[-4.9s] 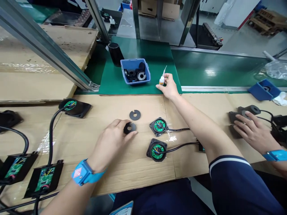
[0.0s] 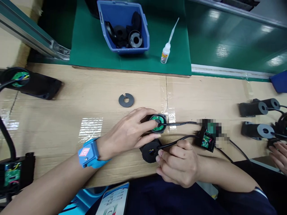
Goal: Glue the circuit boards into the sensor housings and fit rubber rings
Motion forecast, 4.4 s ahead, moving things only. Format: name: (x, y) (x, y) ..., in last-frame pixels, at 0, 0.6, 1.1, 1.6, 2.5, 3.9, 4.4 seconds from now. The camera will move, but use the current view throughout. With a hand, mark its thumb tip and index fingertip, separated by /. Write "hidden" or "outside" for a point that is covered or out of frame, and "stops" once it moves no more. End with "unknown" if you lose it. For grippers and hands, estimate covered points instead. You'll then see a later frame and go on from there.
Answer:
black notched rubber ring: (126, 100) (127, 99) (152, 107) (156, 118) (163, 122) (159, 123) (159, 124)
left hand: (158, 136)/(157, 127) (137, 105)/(128, 97) (152, 116)/(161, 96) (156, 129)/(164, 108) (162, 129)/(168, 122) unknown
right hand: (156, 167)/(160, 163) (155, 167)/(160, 162) (179, 124)/(178, 118) (178, 125)/(178, 126) (161, 162)/(163, 134) (169, 149)/(162, 134) (169, 151)/(161, 136)

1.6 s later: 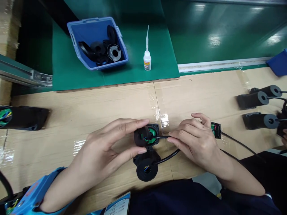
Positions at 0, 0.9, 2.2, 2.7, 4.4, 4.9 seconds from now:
black notched rubber ring: (147, 169) (147, 169) hidden (149, 159) (147, 162) hidden
black notched rubber ring: (142, 136) (153, 136) (151, 137) (150, 138) (147, 136) (147, 137)
black sensor housing with cable and box: (146, 164) (146, 164) hidden (150, 160) (143, 158) hidden
left hand: (144, 147)/(149, 124) (151, 146)/(160, 133) unknown
right hand: (170, 135)/(171, 136) (155, 182)/(154, 149) (164, 164)/(154, 148) (164, 166)/(154, 150) (154, 167)/(149, 147) (153, 166)/(150, 151)

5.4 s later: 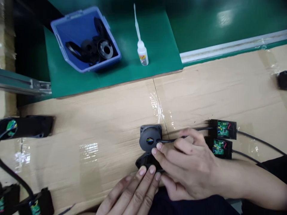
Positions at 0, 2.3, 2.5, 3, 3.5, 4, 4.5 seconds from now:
black notched rubber ring: hidden (151, 166) (152, 165) (149, 167) (150, 167) (148, 175) (149, 176)
black notched rubber ring: (150, 140) (149, 142) (150, 141) (149, 143) (148, 144) (149, 143) (150, 147)
black sensor housing with cable and box: hidden (148, 164) (149, 164) (147, 165) (147, 165) (146, 171) (148, 171)
right hand: (164, 176)/(153, 154) (180, 172)/(159, 156) (172, 169)/(159, 157) (162, 163)/(156, 155) (167, 161)/(159, 151) (165, 159)/(160, 151) (166, 161)/(162, 153)

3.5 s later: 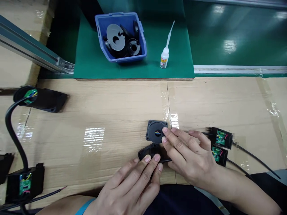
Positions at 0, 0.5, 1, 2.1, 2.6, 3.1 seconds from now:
black notched rubber ring: (153, 155) (150, 162) (151, 164) (153, 165) (152, 165) (149, 161)
black sensor housing with cable and box: (151, 153) (149, 159) (151, 159) (154, 160) stops
left hand: (148, 186)/(160, 169) (144, 177)/(157, 172) (148, 176)/(154, 176) (160, 142)/(156, 136) (154, 179)/(148, 169) (152, 172)/(146, 134)
right hand: (170, 152)/(164, 142) (168, 151)/(165, 142) (169, 152)/(166, 144) (174, 182)/(167, 185) (179, 179)/(176, 170) (179, 159)/(179, 148)

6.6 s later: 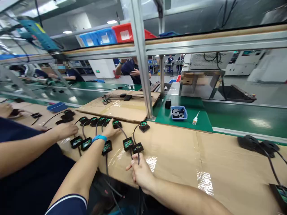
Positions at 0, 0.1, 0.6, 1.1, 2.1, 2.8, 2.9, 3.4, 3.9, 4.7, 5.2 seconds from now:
white glue bottle: (196, 120) (196, 120) (196, 120) (196, 120) (196, 120) (196, 120) (196, 120) (196, 120) (196, 120) (195, 120) (205, 121)
black sensor housing with cable and box: (144, 126) (144, 126) (151, 126) (157, 131) (155, 130) (195, 147) (195, 147) (194, 144) stops
black sensor housing with cable and box: (117, 125) (120, 123) (139, 133) (148, 135) (152, 135) (196, 161) (192, 162) (192, 155) (194, 156) (194, 159) (194, 159)
left hand: (121, 124)/(119, 120) (124, 122)/(122, 120) (143, 135)/(145, 129) (161, 134)/(163, 128) (154, 120)/(159, 123) (194, 171)/(187, 139) (191, 171)/(186, 141) (188, 163)/(190, 139) (198, 168)/(198, 142) (177, 110)/(176, 107) (183, 111)/(180, 111)
right hand: (129, 156)/(133, 157) (132, 157)/(135, 158) (189, 160)/(182, 161) (197, 162)/(191, 163) (212, 157)/(203, 158) outside (278, 198)/(280, 183) (247, 187)/(257, 194) (228, 168)/(232, 159) (193, 120)/(194, 119) (200, 121)/(199, 122)

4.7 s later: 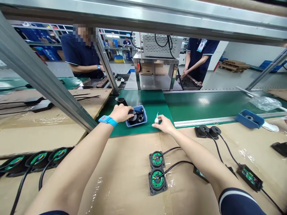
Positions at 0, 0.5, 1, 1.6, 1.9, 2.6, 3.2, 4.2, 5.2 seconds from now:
white glue bottle: (157, 121) (166, 124) (177, 149) (184, 152) (185, 151) (186, 162) (177, 175) (176, 178) (178, 177)
black sensor housing with cable and box: (157, 181) (157, 181) (157, 181) (158, 180) (155, 184) (153, 194) (152, 200) stops
black notched rubber ring: (132, 113) (136, 118) (134, 157) stops
black notched rubber ring: (132, 116) (135, 119) (133, 159) (132, 173) stops
left hand: (134, 114)/(132, 109) (138, 117)/(136, 116) (136, 156)/(134, 161) (161, 198)/(151, 169) (158, 190)/(152, 174) (153, 200)/(157, 201) (154, 205)/(152, 195) (156, 207)/(153, 196) (157, 210)/(150, 184)
right hand: (154, 122)/(156, 119) (160, 125)/(160, 125) (172, 151)/(170, 148) (188, 145)/(181, 147) (188, 147)/(187, 149) (184, 153)/(186, 160) (168, 180)/(172, 177) (164, 183)/(171, 183) (168, 183)/(173, 180)

